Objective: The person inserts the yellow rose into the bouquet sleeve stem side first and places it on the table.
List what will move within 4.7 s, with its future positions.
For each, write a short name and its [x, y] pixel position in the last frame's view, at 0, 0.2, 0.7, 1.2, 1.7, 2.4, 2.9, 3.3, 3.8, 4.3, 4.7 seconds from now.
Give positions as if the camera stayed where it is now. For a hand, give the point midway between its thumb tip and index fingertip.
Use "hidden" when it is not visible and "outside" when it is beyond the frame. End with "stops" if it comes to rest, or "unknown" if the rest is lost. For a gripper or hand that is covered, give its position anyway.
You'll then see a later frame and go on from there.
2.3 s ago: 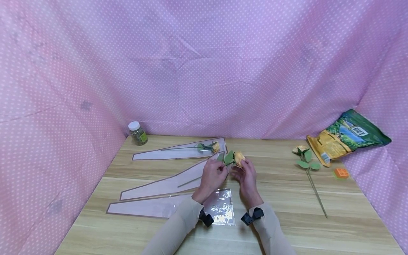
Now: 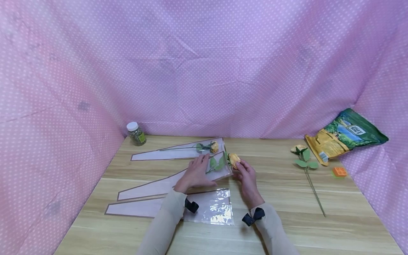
yellow rose with green stem: [215, 166] [215, 167] [214, 167] [214, 168] [211, 168] [206, 170] [202, 171] [199, 171] [200, 169] stops
clear tapered bouquet sleeve: [177, 182] [177, 182] [178, 181] [179, 179] [179, 178] [179, 177] [179, 175] [177, 173] stops
right hand: [235, 162] [236, 161] [234, 162] [235, 161] [233, 163] [227, 168] [222, 169] [219, 169] [226, 170] [227, 173] [229, 171]

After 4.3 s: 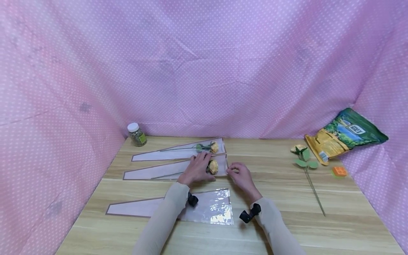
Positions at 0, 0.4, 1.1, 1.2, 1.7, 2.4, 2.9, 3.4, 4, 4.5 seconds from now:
left hand: [213, 167] [211, 168] [204, 175] [203, 180] [202, 203] [204, 209] unknown
right hand: [227, 173] [229, 171] [237, 181] [236, 184] [231, 206] [228, 210] [226, 208] [225, 201] [227, 192] [220, 188]

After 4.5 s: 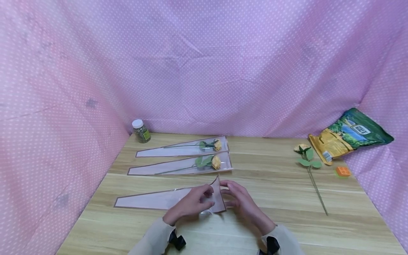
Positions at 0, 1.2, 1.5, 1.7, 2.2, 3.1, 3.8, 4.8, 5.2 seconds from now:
right hand: [223, 184] [221, 187] [221, 187] [221, 187] [222, 189] [230, 189] [226, 195] stops

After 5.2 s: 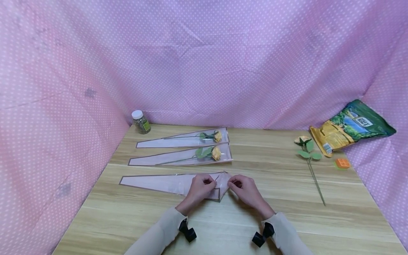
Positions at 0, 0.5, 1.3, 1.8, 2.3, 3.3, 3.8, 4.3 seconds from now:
right hand: [228, 185] [227, 187] [225, 186] [259, 174] [298, 167] [317, 177] [317, 175] [317, 173]

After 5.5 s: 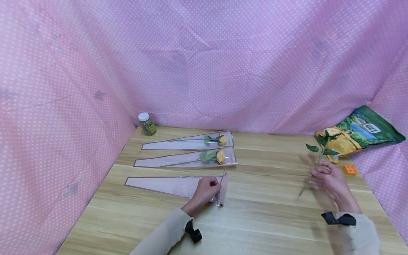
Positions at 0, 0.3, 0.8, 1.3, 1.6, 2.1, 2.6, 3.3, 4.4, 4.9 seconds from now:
yellow rose with green stem: [319, 158] [322, 157] [327, 160] [319, 159] [313, 159] [300, 161] [288, 161] [266, 164] [261, 170] [262, 174]
right hand: [316, 169] [316, 168] [318, 167] [308, 166] [302, 164] [286, 166] [272, 166] [252, 169] [246, 177] [245, 178]

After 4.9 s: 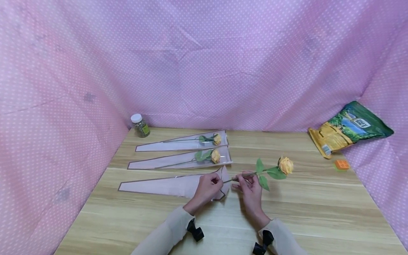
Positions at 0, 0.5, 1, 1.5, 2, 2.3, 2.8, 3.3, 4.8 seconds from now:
yellow rose with green stem: [257, 172] [251, 172] [252, 173] [253, 173] [248, 175] [244, 174] [241, 174] [241, 172] [231, 174]

